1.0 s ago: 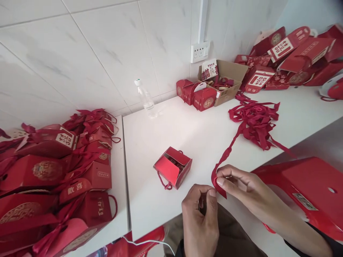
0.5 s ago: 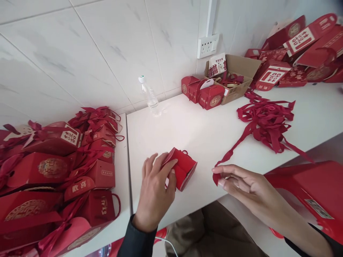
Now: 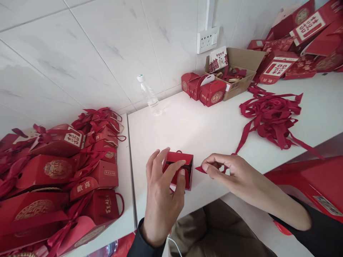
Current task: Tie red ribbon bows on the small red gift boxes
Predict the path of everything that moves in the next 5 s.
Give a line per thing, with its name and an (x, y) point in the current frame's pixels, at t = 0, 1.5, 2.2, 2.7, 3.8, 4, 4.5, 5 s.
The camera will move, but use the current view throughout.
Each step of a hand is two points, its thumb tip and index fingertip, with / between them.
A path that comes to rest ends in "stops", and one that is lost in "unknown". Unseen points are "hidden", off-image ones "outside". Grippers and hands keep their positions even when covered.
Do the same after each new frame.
small red gift box with cord handles: (179, 170) (178, 170) (179, 177) (179, 174) (180, 174) (180, 175) (183, 176) (180, 179)
red satin ribbon: (236, 152) (223, 150) (209, 154) (157, 169) (164, 164) (175, 167) (171, 151) (172, 154)
left hand: (178, 170)/(185, 163) (174, 167)/(179, 166) (164, 173)/(157, 164) (131, 169)/(135, 173) (146, 169)/(156, 166) (141, 169)/(149, 158) (184, 158)/(182, 149) (171, 148)/(173, 176)
right hand: (202, 163)/(204, 174) (188, 165)/(183, 164) (171, 164)/(171, 172) (180, 165)/(176, 150) (198, 152)/(196, 155) (193, 155)/(193, 156) (178, 153)/(171, 139) (180, 154)/(165, 142)

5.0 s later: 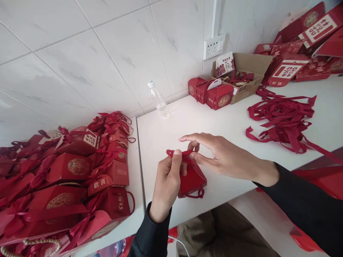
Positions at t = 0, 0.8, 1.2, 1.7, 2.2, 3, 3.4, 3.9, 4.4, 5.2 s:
red satin ribbon: (183, 154) (180, 166) (181, 158) (178, 163) (179, 164) (188, 174) stops
left hand: (182, 148)/(184, 175) (176, 163)/(183, 159) (176, 171)/(180, 158) (176, 171)/(181, 166) (175, 170)/(178, 165) (154, 184)/(159, 185) (152, 181)/(164, 179) (166, 168)/(164, 170) (165, 170)/(153, 176) (171, 179)/(169, 171)
right hand: (190, 154)/(176, 142) (182, 163)/(177, 167) (190, 154)/(192, 159) (182, 165)/(183, 168) (182, 166)/(183, 169) (214, 160)/(214, 166) (211, 167)/(210, 170) (213, 186)/(210, 181) (210, 175)/(212, 178) (213, 172)/(209, 171)

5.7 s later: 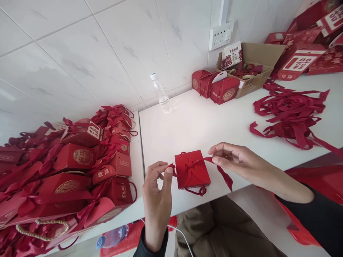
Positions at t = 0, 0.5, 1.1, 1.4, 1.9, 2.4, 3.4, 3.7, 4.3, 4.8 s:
small red gift box with cord handles: (192, 169) (194, 171) (194, 173) (195, 175) (199, 175) (197, 176) (198, 172) (199, 170) (198, 174) (197, 174)
red satin ribbon: (190, 166) (188, 163) (183, 158) (185, 157) (186, 159) (192, 162) (193, 166) (196, 170) (194, 173) (193, 169)
left hand: (169, 168)/(172, 170) (176, 157)/(177, 160) (181, 158)/(187, 154) (187, 154)/(191, 161) (190, 158)/(193, 175) (190, 156)/(194, 161) (186, 171)/(192, 171) (192, 187)/(194, 192) (178, 186)/(176, 175) (165, 181)/(170, 183)
right hand: (212, 156)/(209, 159) (195, 158)/(201, 160) (187, 157)/(188, 161) (187, 163)/(188, 164) (188, 152)/(184, 157) (195, 164)/(194, 168) (196, 157)/(196, 162) (201, 148)/(201, 153) (203, 159)/(195, 153) (209, 152)/(212, 157)

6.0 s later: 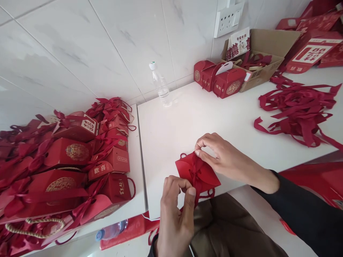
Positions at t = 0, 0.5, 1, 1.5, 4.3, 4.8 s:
red satin ribbon: (195, 173) (194, 175) (203, 169) (205, 168) hidden hidden
left hand: (190, 187)/(193, 197) (178, 195)/(175, 178) (191, 194)/(190, 170) (208, 189)/(191, 154) unknown
right hand: (196, 150)/(197, 155) (204, 158)/(198, 153) (205, 146)/(204, 150) (214, 177)/(217, 181) unknown

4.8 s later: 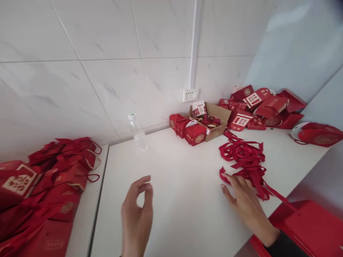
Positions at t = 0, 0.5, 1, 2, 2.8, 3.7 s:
small red gift box with white-lined flap: (196, 133) (198, 130) (173, 170) (162, 241) outside outside
red satin ribbon: (224, 175) (221, 181) (221, 188) (176, 220) (208, 235) (202, 231)
left hand: (146, 185)/(146, 180) (199, 131)/(194, 128) (175, 181)/(176, 190) (157, 236)/(162, 223) outside outside/(115, 242)
right hand: (223, 183)/(221, 177) (225, 185)/(220, 183) (221, 190)/(218, 191) (175, 213)/(181, 229) (143, 253)/(140, 242) (144, 240)/(147, 253)

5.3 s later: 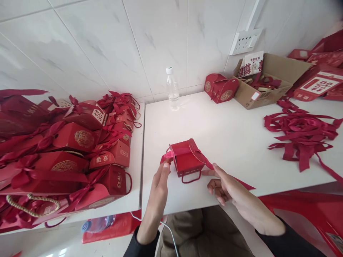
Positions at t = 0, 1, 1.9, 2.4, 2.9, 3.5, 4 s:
small red gift box with white-lined flap: (186, 157) (190, 157) (186, 161) (187, 159) (184, 156) (184, 156) (196, 182)
red satin ribbon: (197, 154) (195, 126) (188, 134) (186, 133) (183, 148) (183, 148) (187, 169)
left hand: (166, 162)/(172, 158) (186, 135)/(188, 137) (184, 141)/(192, 140) (177, 144)/(178, 143) (158, 151)/(165, 153) (165, 150)/(168, 148) (161, 165)/(168, 163)
right hand: (212, 162)/(203, 176) (193, 125)/(185, 132) (191, 136)/(188, 143) (187, 136)/(183, 140) (206, 144)/(206, 144) (199, 142)/(199, 149) (206, 153)/(206, 161)

